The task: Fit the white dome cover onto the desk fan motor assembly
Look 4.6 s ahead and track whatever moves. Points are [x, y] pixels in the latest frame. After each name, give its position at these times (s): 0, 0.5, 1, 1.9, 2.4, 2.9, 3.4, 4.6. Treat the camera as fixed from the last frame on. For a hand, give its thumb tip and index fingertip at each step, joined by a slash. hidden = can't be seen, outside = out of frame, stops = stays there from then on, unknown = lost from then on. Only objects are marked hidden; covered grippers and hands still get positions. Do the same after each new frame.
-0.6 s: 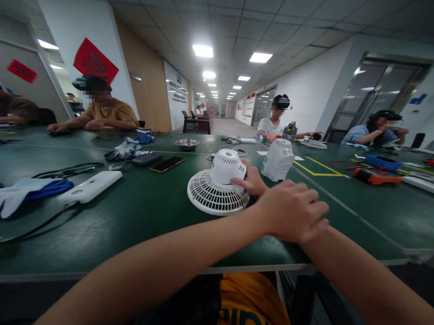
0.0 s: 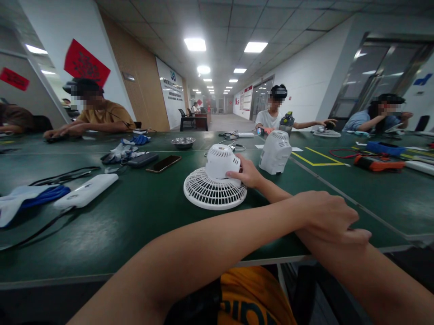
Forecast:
white dome motor cover: [222, 162] [222, 162] [222, 162] [223, 157] [228, 148] [227, 148] [227, 149] [246, 139]
left hand: [373, 237]/[342, 235] [368, 236]/[339, 234] [377, 248]/[342, 238] [384, 247]/[366, 248] [387, 254]/[365, 249] [379, 250]/[348, 236] [377, 248]/[351, 243] [394, 264]/[377, 257]
right hand: [226, 174]/[229, 160] [226, 174]/[229, 160] [226, 174]/[229, 160] [226, 168]/[230, 157] [231, 161]/[235, 153] [230, 161]/[235, 153] [229, 161]/[234, 154] [244, 154]/[252, 147]

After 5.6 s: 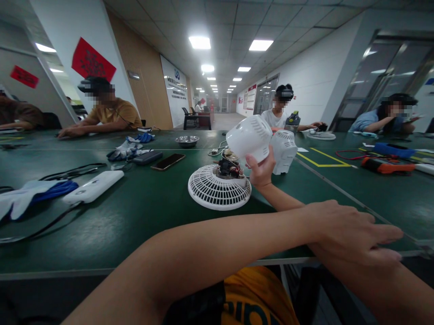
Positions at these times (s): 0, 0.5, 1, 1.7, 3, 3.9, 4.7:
white dome motor cover: [249, 140] [256, 136] [255, 138] [251, 141] [241, 148] [239, 152] [238, 154]
left hand: [417, 265]/[390, 249] [410, 290]/[416, 287] [429, 288]/[427, 262] [323, 237]/[332, 221] [207, 166]/[208, 165] stops
right hand: [247, 155]/[256, 148] [253, 150]/[261, 149] [251, 151]/[258, 151] [247, 152]/[256, 151] [248, 152]/[243, 156] [239, 162]/[245, 159] [239, 164]/[244, 160]

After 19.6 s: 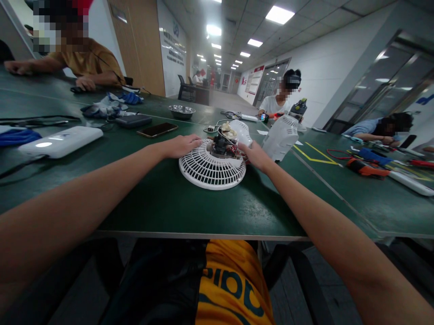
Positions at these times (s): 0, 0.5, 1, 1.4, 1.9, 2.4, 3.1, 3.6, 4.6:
white dome motor cover: [239, 134] [240, 133] [247, 128] [247, 126] [245, 126] [245, 126] [244, 126] [238, 121] [227, 137]
left hand: [202, 140]/[202, 140] [202, 141]/[201, 140] [202, 141]/[201, 140] [202, 141]/[201, 140] [202, 140]/[201, 140] [202, 141]/[202, 140] [202, 140]/[202, 140] [202, 141]/[202, 140] [217, 149]/[216, 129]
right hand: [237, 143]/[240, 142] [237, 143]/[242, 143] [255, 127]/[242, 137] [255, 126]/[239, 136] [253, 127]/[238, 136] [254, 127]/[237, 137] [252, 128]/[238, 137] [244, 131]/[240, 132] [230, 152]/[236, 137]

